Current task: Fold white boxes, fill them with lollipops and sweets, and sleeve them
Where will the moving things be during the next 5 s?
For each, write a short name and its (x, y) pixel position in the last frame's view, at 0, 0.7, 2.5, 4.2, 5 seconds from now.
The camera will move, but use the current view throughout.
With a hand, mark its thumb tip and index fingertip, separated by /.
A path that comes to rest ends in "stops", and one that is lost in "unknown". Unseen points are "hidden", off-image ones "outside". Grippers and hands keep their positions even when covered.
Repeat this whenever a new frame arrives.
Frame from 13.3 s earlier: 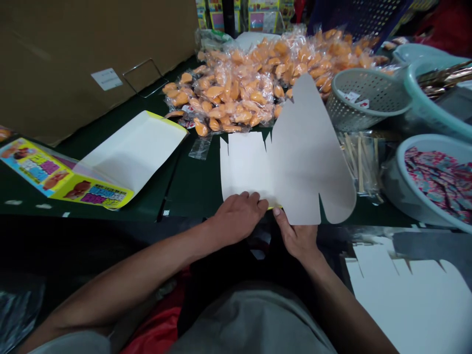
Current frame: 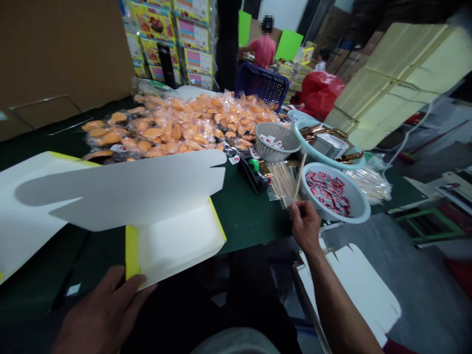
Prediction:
white folding box with yellow edges: (155, 216) (176, 211) (10, 294) (137, 194) (137, 194)
wooden stick in clear wrapper: (299, 178) (176, 247) (159, 226) stops
wrapped orange drumstick sweet: hidden hidden (194, 197) (244, 231) (175, 223)
left hand: (147, 285)/(147, 283) (154, 286)/(144, 291) outside/(131, 343) (248, 250)/(245, 223) (152, 216)/(149, 210)
right hand: (294, 206)/(294, 209) (212, 222)/(208, 226) (199, 212)/(192, 199) unknown

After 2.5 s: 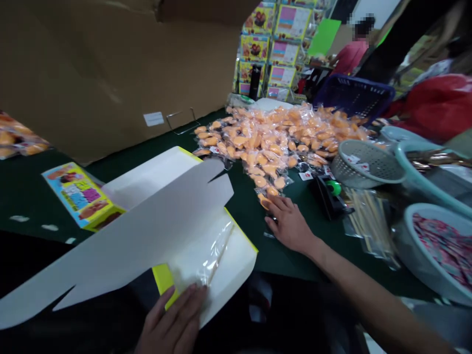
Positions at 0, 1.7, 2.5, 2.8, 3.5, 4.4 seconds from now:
white folding box with yellow edges: (173, 241) (240, 192) (240, 192) (242, 197) (231, 201) (230, 198)
wrapped orange drumstick sweet: (265, 202) (313, 255) (250, 217) (228, 204) stops
wrapped orange drumstick sweet: hidden (298, 202) (295, 206) (304, 211) (252, 226) (247, 233)
left hand: (196, 317)/(213, 312) (317, 278)/(316, 246) (237, 210)/(235, 204) (232, 245)/(229, 232) (215, 260)/(226, 257) (213, 259)/(222, 256)

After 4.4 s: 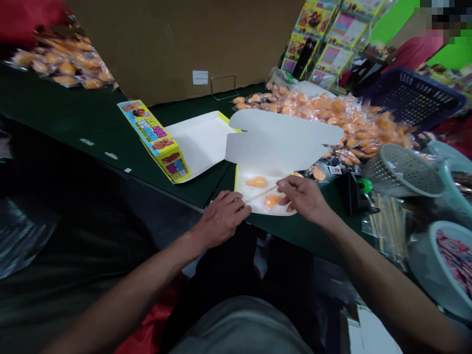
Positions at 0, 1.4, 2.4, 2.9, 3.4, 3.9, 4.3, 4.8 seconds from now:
white folding box with yellow edges: (269, 165) (262, 148) stops
wrapped orange drumstick sweet: (274, 201) (262, 183) stops
red and blue sachet: hidden hidden (373, 220) (363, 220) (333, 208) (322, 191) (330, 203) (326, 198)
small white sachet: (336, 169) (336, 169) (336, 169) (336, 169) (332, 165) (340, 162) (331, 211) (325, 206)
right hand: (276, 185)/(275, 189) (385, 227)/(376, 218) (374, 220)/(369, 222) (374, 224)/(369, 217) (343, 163)/(338, 163) (344, 162)/(341, 161) (344, 210)/(337, 210) outside

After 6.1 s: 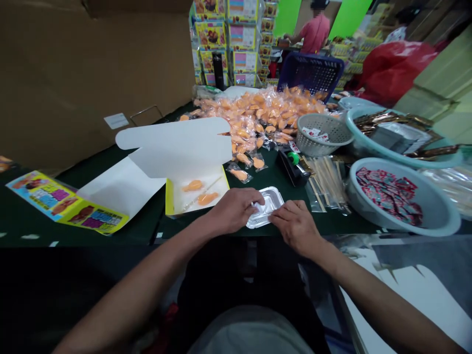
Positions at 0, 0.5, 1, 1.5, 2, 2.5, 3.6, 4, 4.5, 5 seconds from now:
red and blue sachet: (254, 206) hidden hidden hidden (271, 211) (265, 214) (265, 214) (265, 214) (265, 214) hidden
small foil tray: (265, 207) (264, 207) (268, 208) (259, 205) (262, 207) (261, 208) (253, 209) stops
small dark wrapped sweet: hidden hidden hidden hidden hidden hidden (276, 138) (280, 133) (264, 205) hidden
left hand: (256, 210)/(264, 208) (258, 211)/(262, 217) (280, 198)/(290, 188) (261, 230)/(267, 217) (261, 221)/(263, 218) (256, 222)/(258, 219) (247, 225)/(255, 215) (248, 225)/(255, 215) stops
right hand: (274, 220)/(271, 223) (273, 217)/(274, 223) (275, 225)/(272, 212) (269, 208)/(265, 209) (270, 212)/(271, 208) (273, 198)/(267, 198) (277, 143)/(282, 141) (275, 133)/(282, 127) (265, 201)/(266, 198) (262, 212)/(258, 213)

